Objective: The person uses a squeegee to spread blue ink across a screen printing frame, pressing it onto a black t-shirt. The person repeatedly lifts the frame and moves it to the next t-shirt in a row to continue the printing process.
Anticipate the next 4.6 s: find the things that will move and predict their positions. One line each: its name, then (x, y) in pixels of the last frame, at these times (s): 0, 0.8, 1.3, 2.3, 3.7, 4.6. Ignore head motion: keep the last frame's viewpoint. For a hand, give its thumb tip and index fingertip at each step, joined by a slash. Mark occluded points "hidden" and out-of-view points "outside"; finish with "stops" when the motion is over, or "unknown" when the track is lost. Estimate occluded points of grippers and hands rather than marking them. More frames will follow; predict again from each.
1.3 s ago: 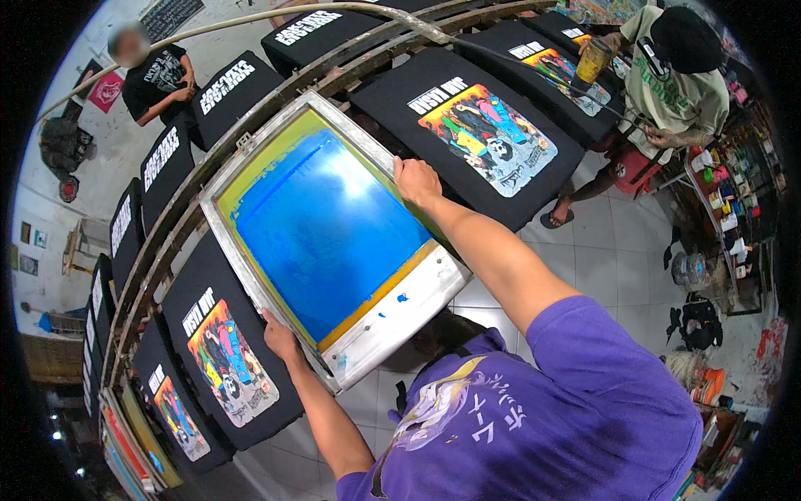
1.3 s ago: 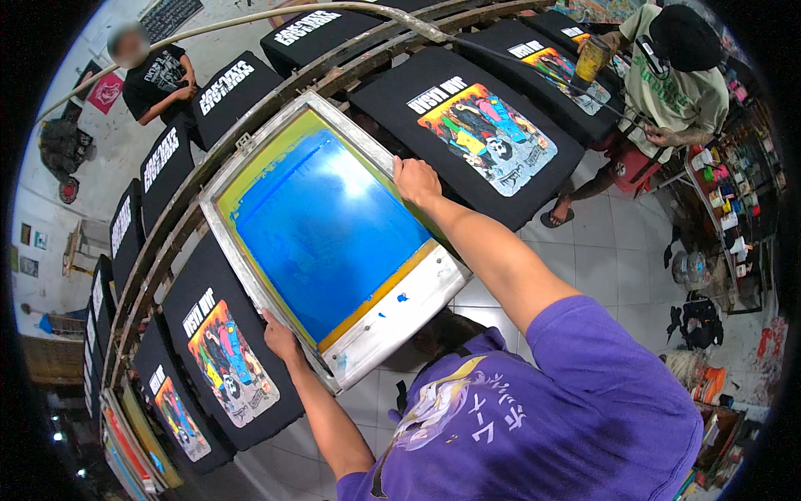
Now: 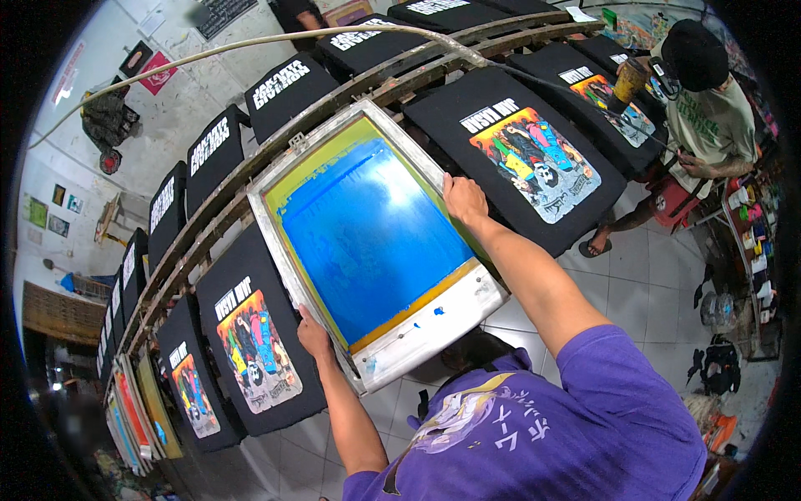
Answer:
right hand: (448, 175)/(455, 192) (448, 171)/(455, 181) (452, 167)/(462, 177) stops

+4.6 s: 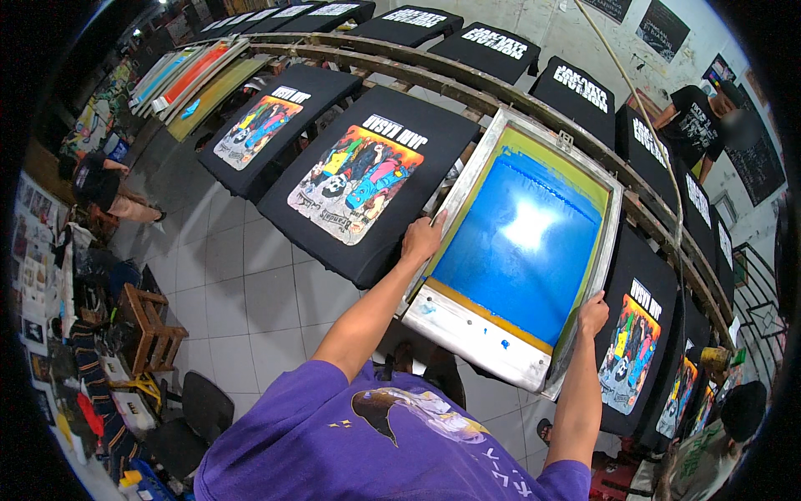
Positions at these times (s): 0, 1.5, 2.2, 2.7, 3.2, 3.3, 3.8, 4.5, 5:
left hand: (445, 213)/(431, 228) (432, 203)/(419, 224) (436, 205)/(423, 225) (440, 214)/(426, 227) (444, 211)/(430, 231) stops

